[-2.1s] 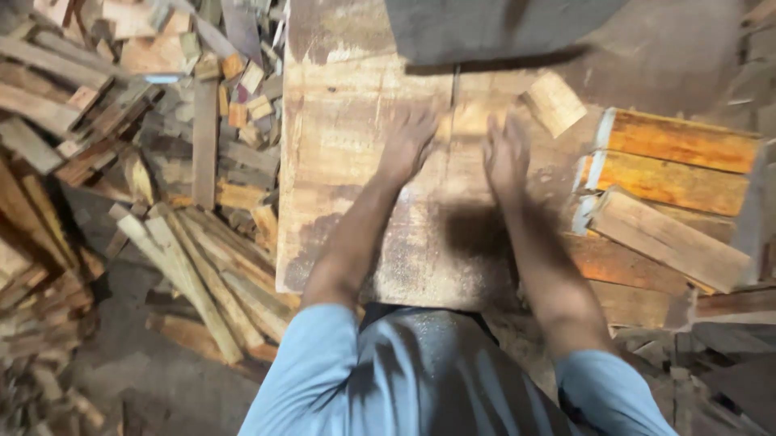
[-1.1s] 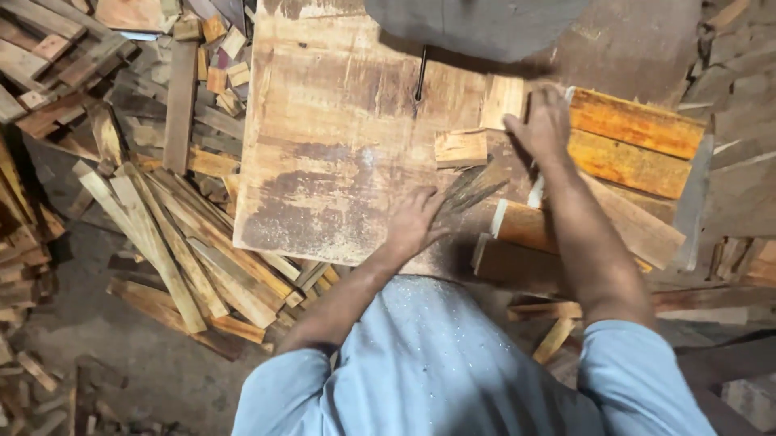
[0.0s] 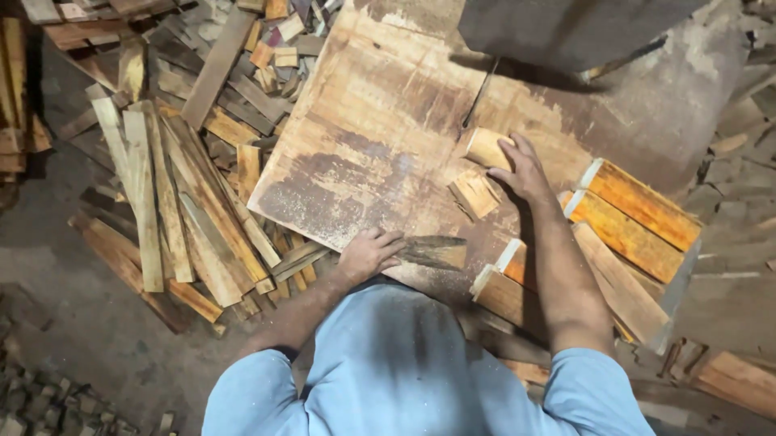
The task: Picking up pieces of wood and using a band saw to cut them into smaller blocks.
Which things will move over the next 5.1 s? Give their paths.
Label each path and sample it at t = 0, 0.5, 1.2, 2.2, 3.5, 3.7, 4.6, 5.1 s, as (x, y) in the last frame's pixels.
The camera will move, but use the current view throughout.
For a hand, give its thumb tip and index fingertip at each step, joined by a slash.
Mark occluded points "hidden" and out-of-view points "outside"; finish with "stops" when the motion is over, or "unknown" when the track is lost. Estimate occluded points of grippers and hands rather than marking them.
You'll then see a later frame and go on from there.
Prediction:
pale wood block: (489, 149) (479, 144) (480, 134) (501, 98) hidden hidden hidden hidden
pale wood block: (474, 194) (474, 194) (474, 194) (474, 194) (240, 50) (186, 51) hidden hidden
dark pointed wood offcut: (432, 252) (433, 249) (435, 249) (433, 249) (438, 244) (430, 242) (394, 229) (717, 182)
left hand: (398, 263)/(403, 242) (398, 262)/(404, 243) (386, 258)/(404, 238) (387, 256)/(402, 241) (403, 253)/(411, 236) (392, 274)/(405, 242) (377, 221)/(392, 211) (487, 281)/(486, 253)
right hand: (491, 172)/(501, 140) (480, 165)/(490, 137) (480, 155)/(491, 125) (495, 118)/(513, 92) (290, 109)/(298, 63) (385, 250)/(376, 209) (399, 247)/(413, 223) (724, 209)/(717, 212)

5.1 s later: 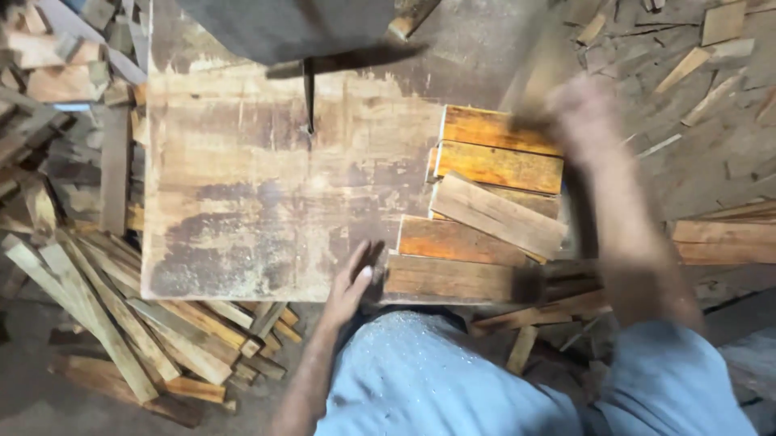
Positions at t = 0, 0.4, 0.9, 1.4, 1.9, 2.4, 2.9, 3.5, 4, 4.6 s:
short pale pinkish plank: (498, 216) (509, 214) (508, 205) (555, 202) (605, 198) stops
short reddish orange planks: (461, 241) (461, 241) (461, 241) (461, 241) (461, 241) (467, 241) (501, 210) (504, 169) stops
short brown planks: (453, 280) (453, 280) (453, 280) (453, 280) (453, 280) (453, 280) (453, 280) (453, 280) (507, 219) (511, 128)
left hand: (370, 269)/(366, 241) (456, 187)/(438, 169) (459, 195)/(437, 176) (441, 200)/(420, 178) (443, 204)/(429, 184) (422, 244)/(404, 222) (424, 219)/(412, 191) (399, 218)/(389, 201) (449, 227)/(419, 189) (425, 118)/(412, 113)
right hand: (551, 104)/(552, 108) (564, 235)/(562, 234) (531, 224)/(561, 207) (548, 252)/(580, 222) (546, 242)/(555, 240) (513, 263)/(523, 248) (557, 242)/(586, 214) (568, 244)/(571, 245) (570, 234)/(599, 212) (585, 83)/(613, 64)

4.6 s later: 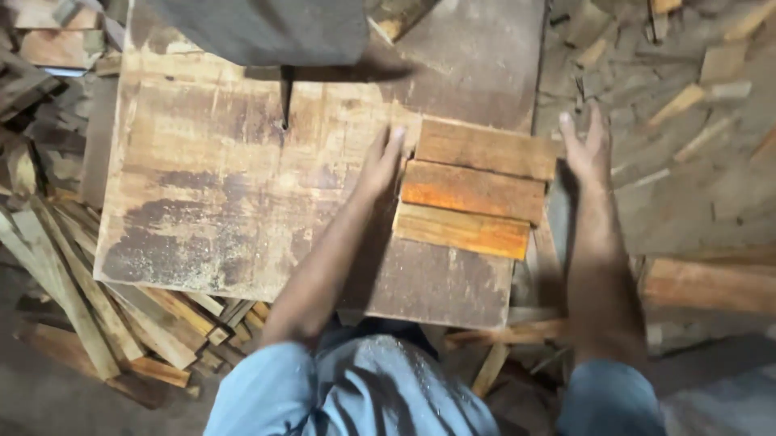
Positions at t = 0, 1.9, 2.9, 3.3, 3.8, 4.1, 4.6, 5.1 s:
short orange and tan plank: (461, 231) outside outside hidden hidden hidden hidden hidden
short reddish orange planks: (472, 193) outside outside outside hidden hidden hidden hidden
short brown planks: (487, 150) outside outside outside hidden hidden hidden hidden
left hand: (399, 131)/(392, 124) outside outside outside outside outside outside outside

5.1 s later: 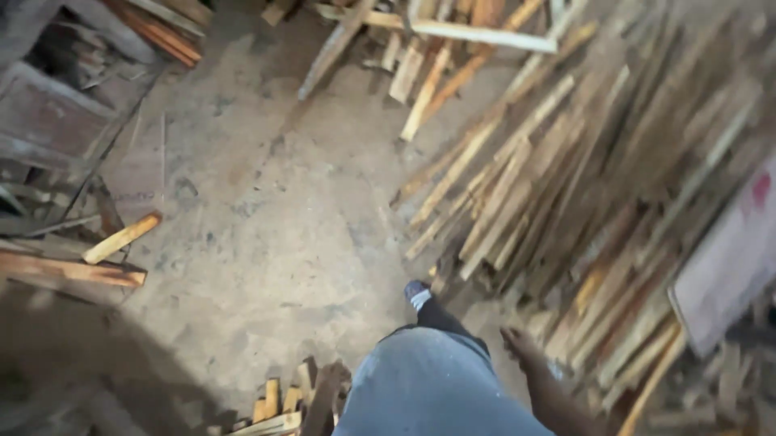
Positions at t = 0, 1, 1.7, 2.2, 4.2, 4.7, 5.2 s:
left hand: (340, 354)/(348, 361) (228, 211)/(234, 220) (237, 84)/(239, 94) (179, 29)/(185, 38) outside outside outside
right hand: (500, 326)/(502, 332) (376, 196)/(384, 201) (355, 26)/(360, 35) (295, 61)/(301, 68) unknown

